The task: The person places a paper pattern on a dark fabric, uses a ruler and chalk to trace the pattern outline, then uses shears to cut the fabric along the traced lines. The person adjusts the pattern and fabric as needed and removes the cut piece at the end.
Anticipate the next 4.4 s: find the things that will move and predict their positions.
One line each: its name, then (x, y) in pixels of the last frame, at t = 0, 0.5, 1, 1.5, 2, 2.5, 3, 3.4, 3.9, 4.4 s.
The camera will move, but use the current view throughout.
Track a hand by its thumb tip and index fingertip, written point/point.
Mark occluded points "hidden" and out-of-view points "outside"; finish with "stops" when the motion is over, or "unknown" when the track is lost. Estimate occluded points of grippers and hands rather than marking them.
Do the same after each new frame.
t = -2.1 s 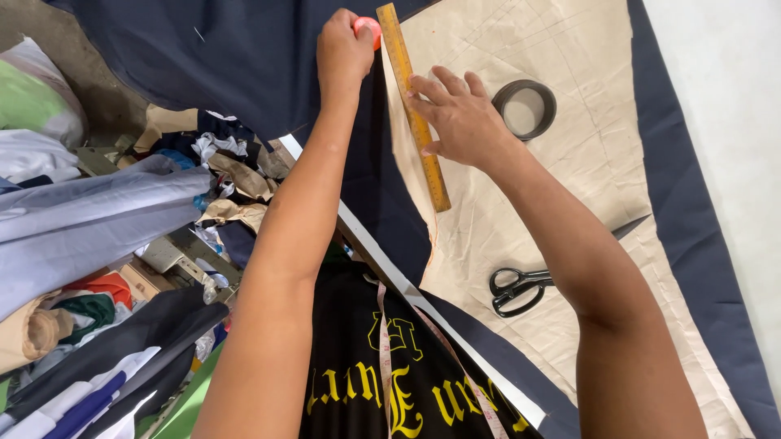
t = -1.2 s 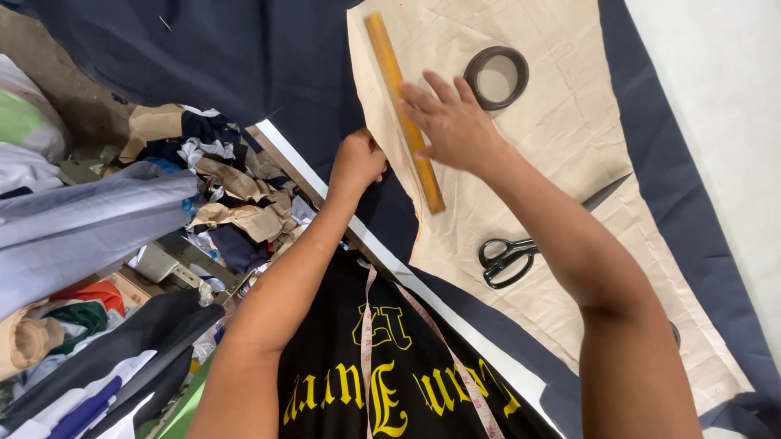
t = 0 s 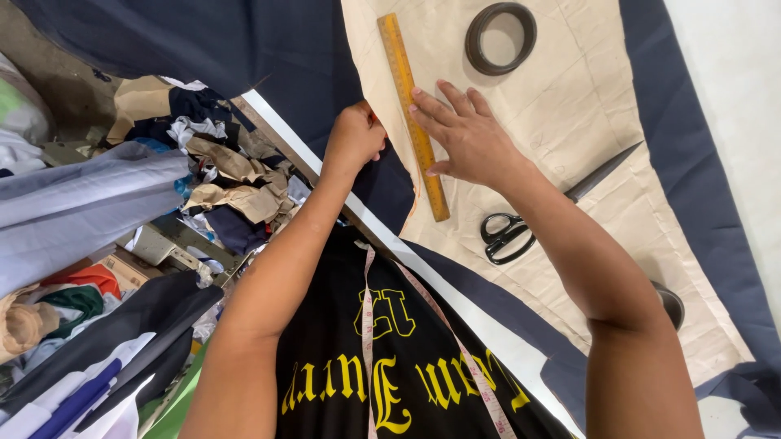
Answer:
yellow wooden ruler: (414, 117) (414, 119) (422, 134) (431, 148) (436, 172) (437, 178) (436, 184) (438, 178) (445, 164) (441, 172)
orange tailor's chalk: hidden (399, 162) (404, 168) (407, 186) (408, 190) (406, 196) (402, 209) (378, 253) (317, 211) (389, 202)
left hand: (376, 124)/(384, 125) (399, 157)/(391, 169) (406, 164)/(394, 179) (407, 183)/(394, 194) (405, 187)/(393, 195) (404, 191)/(394, 200) (401, 207)/(387, 213) (373, 251)/(367, 253) (314, 208)/(341, 191) (374, 218)/(377, 208)
right hand: (430, 173)/(410, 106) (430, 173)/(408, 107) (433, 192)/(421, 127) (430, 202)/(432, 138) (418, 224)/(437, 166) (414, 227)/(441, 173) (409, 228)/(442, 176) (408, 230)/(440, 175) (404, 232)/(428, 225) (417, 233)/(425, 236)

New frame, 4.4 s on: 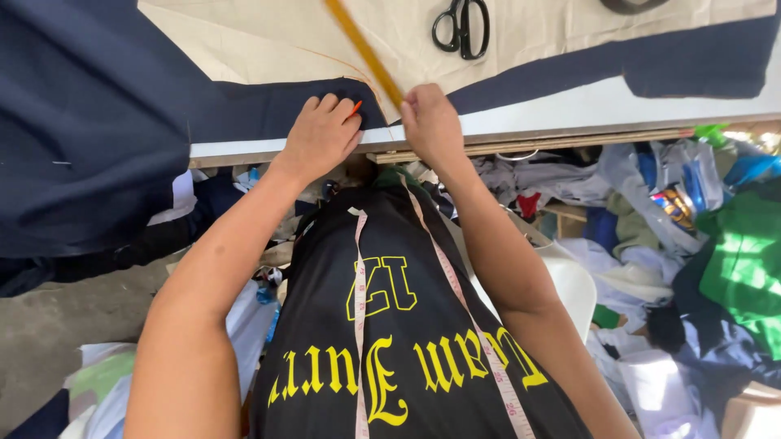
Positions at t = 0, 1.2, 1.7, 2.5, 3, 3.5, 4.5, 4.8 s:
yellow wooden ruler: (360, 43) (468, 85) (430, 85) (456, 92) (457, 94) (459, 62) (480, 2) (437, 59)
orange tailor's chalk: (355, 109) (364, 97) (375, 107) (381, 109) (381, 109) (379, 112) (283, 25) outside
left hand: (361, 132)/(354, 124) (362, 111)/(348, 121) (365, 115)/(382, 109) (387, 116)/(383, 115) (388, 115)/(383, 119) (384, 124)/(382, 119) (307, 38)/(297, 14) outside
right hand: (402, 107)/(410, 103) (487, 159)/(486, 162) (459, 169)/(462, 167) (432, 150)/(433, 162) (432, 149)/(431, 156) (433, 133)/(428, 127) (450, 94)/(442, 92) (438, 116)/(434, 110)

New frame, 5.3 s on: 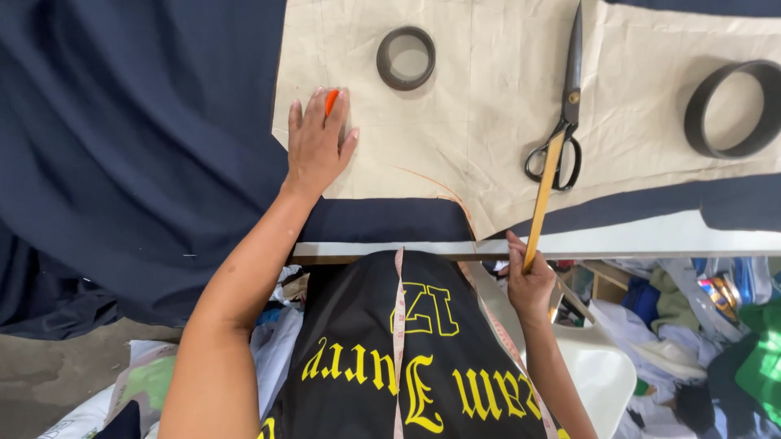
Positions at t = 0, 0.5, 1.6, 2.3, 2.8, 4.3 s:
yellow wooden ruler: (542, 201) (561, 195) (581, 206) stops
orange tailor's chalk: (331, 101) (330, 76) hidden hidden hidden outside
left hand: (354, 128)/(345, 92) (358, 103)/(346, 68) outside outside unknown

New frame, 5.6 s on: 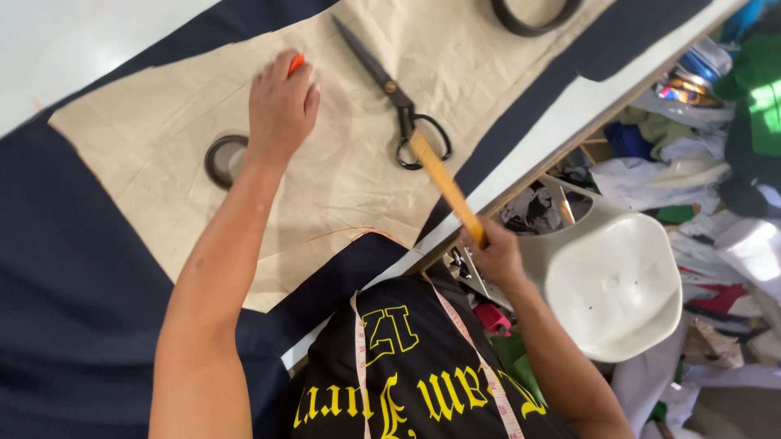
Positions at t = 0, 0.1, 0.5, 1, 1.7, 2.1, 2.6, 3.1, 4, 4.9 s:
yellow wooden ruler: (445, 185) (504, 143) outside outside stops
orange tailor's chalk: (295, 63) (307, 77) (292, 51) outside stops
large dark metal ring: (537, 6) (537, 6) (537, 6) outside outside outside stops
beige paper pattern: (412, 80) (412, 80) (412, 80) (412, 80) (412, 80) (412, 80) (418, 71) (403, 87) (422, 66) (422, 66)
left hand: (312, 86)/(305, 73) (324, 99)/(317, 86) (291, 60)/(294, 32) (404, 75)/(379, 57) (407, 81)/(382, 60) (409, 82)/(383, 61) (410, 82)/(385, 62) (407, 90)/(378, 65) (393, 112)/(366, 88) (427, 262)/(420, 251)
right hand: (469, 230)/(469, 226) (512, 208)/(519, 207) (706, 30)/(725, 19) outside outside outside outside outside outside (448, 229)/(436, 235)

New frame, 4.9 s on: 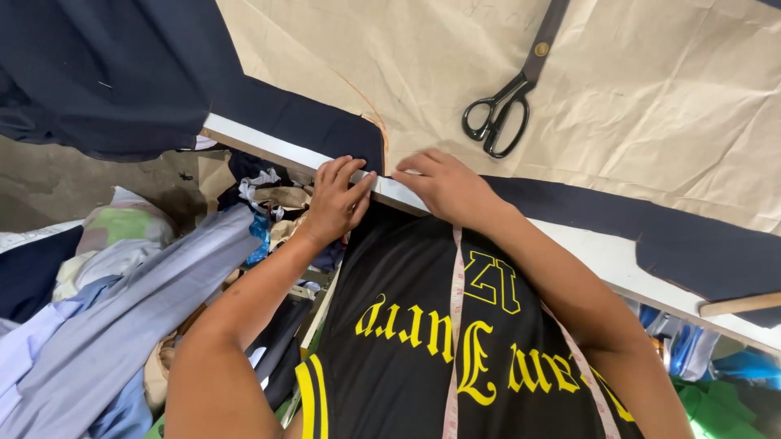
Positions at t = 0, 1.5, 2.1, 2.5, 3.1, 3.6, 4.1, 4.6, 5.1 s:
yellow wooden ruler: (750, 304) (750, 304) (750, 304) (750, 304) (750, 304) outside outside outside (419, 28)
left hand: (368, 189)/(374, 175) (367, 147)/(377, 123) (332, 63)/(332, 21) outside (394, 129)/(404, 121) (416, 161)/(418, 147) (442, 156)/(445, 147) (464, 61)/(476, 61) (421, 58)/(430, 65)
right hand: (411, 185)/(398, 177) (384, 159)/(382, 138) (390, 158)/(389, 139) (383, 163)/(383, 143) (539, 189)/(563, 180) (719, 290)/(738, 303) (758, 269)/(769, 267) (636, 98)/(661, 69) outside

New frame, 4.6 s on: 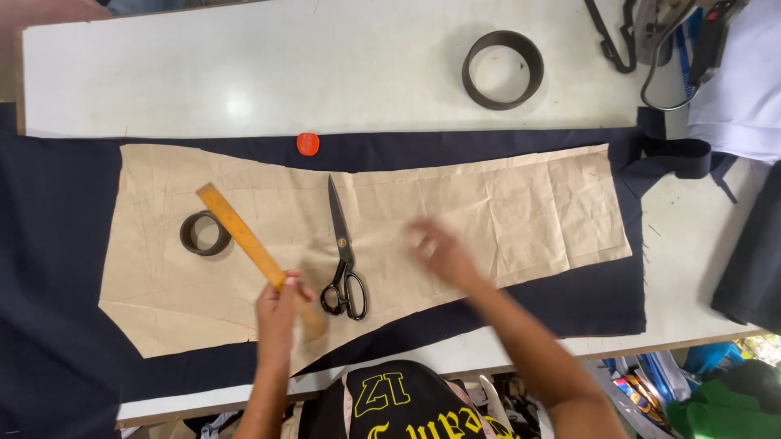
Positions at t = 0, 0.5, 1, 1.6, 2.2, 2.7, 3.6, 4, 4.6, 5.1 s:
yellow wooden ruler: (259, 256) (257, 270) (259, 269) (261, 269) (259, 268) (216, 293) (131, 181) (103, 225) (39, 433) (143, 375)
orange tailor's chalk: (307, 144) (307, 144) (307, 144) (307, 144) (307, 144) (307, 144) (307, 144) (307, 144) (307, 138) (362, 174)
large dark metal ring: (502, 69) (500, 69) (555, 69) (488, 220) stops
left hand: (291, 279)/(302, 273) (270, 284)/(282, 283) (270, 284)/(279, 284) (272, 287)/(282, 286) (272, 286)/(282, 284) (234, 308)/(243, 299) (131, 225)/(128, 213) (114, 275)/(124, 262) outside/(87, 425) (165, 399)/(181, 388)
right hand: (409, 248)/(411, 227) (485, 108)/(490, 100) (534, 117)/(542, 106) (479, 259)/(481, 254) (478, 259)/(481, 248) (371, 266)/(365, 243) (357, 240)/(374, 213) (320, 241)/(340, 209) (302, 140)/(313, 116) (367, 173)/(359, 172)

